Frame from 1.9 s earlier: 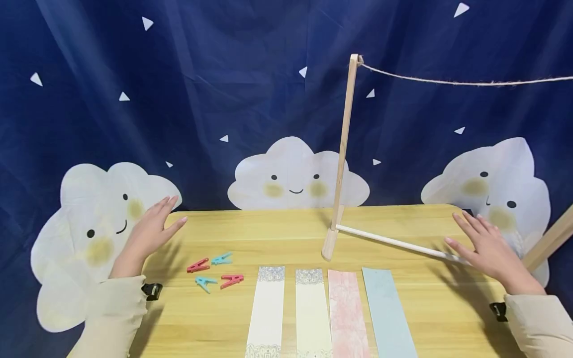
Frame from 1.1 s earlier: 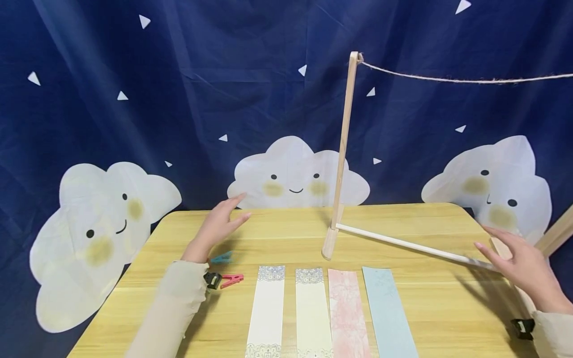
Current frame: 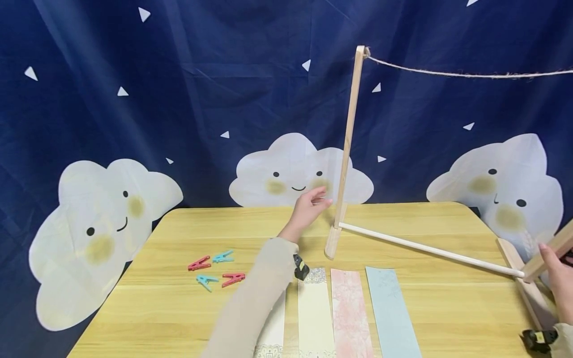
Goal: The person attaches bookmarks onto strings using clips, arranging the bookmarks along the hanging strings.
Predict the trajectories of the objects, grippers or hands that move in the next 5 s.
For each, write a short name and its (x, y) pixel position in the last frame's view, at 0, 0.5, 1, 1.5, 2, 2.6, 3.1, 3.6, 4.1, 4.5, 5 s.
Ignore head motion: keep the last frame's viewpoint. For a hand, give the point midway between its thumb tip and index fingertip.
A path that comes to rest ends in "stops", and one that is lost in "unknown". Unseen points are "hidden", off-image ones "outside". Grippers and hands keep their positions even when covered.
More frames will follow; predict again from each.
wooden rack with string: (428, 250) (429, 249) (423, 247) (401, 241) (386, 238) (365, 233) (348, 231) (333, 228) (325, 227) (322, 227) (320, 228)
left hand: (328, 194) (340, 196) (336, 197) (317, 198) (302, 198) (282, 198) (267, 199) (251, 201) (244, 201) (240, 201) (237, 202)

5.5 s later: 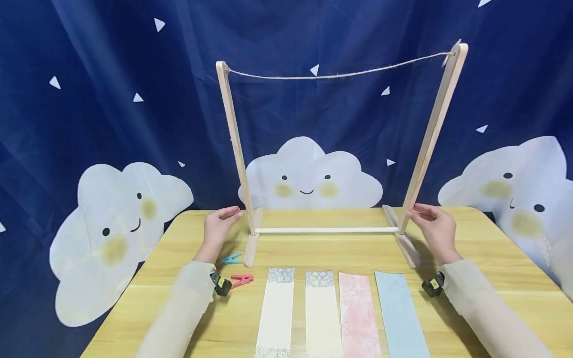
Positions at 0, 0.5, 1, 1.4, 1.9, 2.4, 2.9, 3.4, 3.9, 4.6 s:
light blue bookmark: (401, 317) (401, 317) (401, 317) (401, 317) (400, 316) (395, 315) (394, 314) (394, 311) (397, 282) (393, 206)
red clothespin: (207, 267) (207, 267) (207, 267) (207, 267) (207, 267) (211, 263) (213, 262) (216, 256) (219, 236) (266, 175)
left hand: (238, 211) (224, 221) (215, 236) (216, 243) (211, 255) (213, 263) (216, 267) (217, 259) (219, 233) (266, 166)
right hand: (412, 210) (413, 236) (406, 269) (409, 288) (404, 297) (395, 299) (396, 302) (398, 291) (401, 261) (406, 193)

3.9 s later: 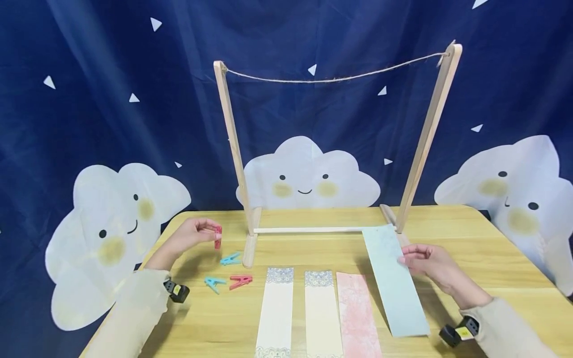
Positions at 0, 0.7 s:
light blue bookmark: (395, 280) (391, 205)
red clothespin: (218, 237) (264, 175)
left hand: (217, 233) (264, 166)
right hand: (399, 260) (403, 192)

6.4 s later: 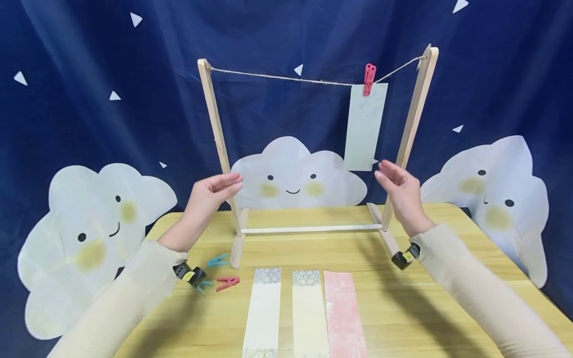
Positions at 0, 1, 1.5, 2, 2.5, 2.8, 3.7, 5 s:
pink bookmark: (345, 316) (345, 316) (345, 317) (342, 317) (350, 316) (352, 314) (359, 299) (328, 171)
blue clothespin: (204, 285) (204, 285) (204, 285) (202, 284) (202, 284) (202, 284) (203, 281) (265, 157)
left hand: (238, 180) (203, 261) (202, 274) (206, 283) (207, 286) (208, 287) (209, 287) (265, 148)
right hand: (377, 167) (357, 276) (350, 291) (343, 293) (343, 293) (341, 296) (353, 281) (339, 167)

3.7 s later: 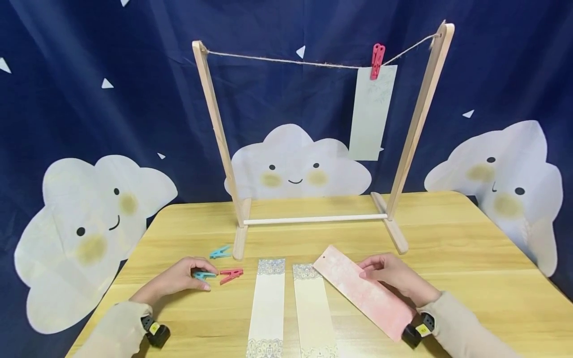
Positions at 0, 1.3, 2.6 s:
pink bookmark: (364, 292) (333, 162) (330, 125)
blue clothespin: (205, 275) (266, 147) (326, 43)
left hand: (211, 281) (266, 138) (327, 22)
right hand: (358, 274) (345, 157) (341, 122)

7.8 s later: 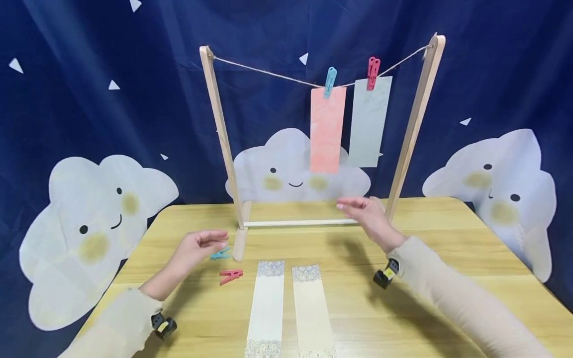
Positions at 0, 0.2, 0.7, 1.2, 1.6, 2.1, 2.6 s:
cream bookmark with patterned ends: (312, 313) (312, 313) (312, 313) (312, 313) (311, 313) (319, 309) (321, 306)
left hand: (224, 240) (221, 254) (220, 268) (220, 271) (223, 272) stops
right hand: (337, 205) (332, 233) (326, 278) (319, 296) (313, 297) (320, 295) (317, 301)

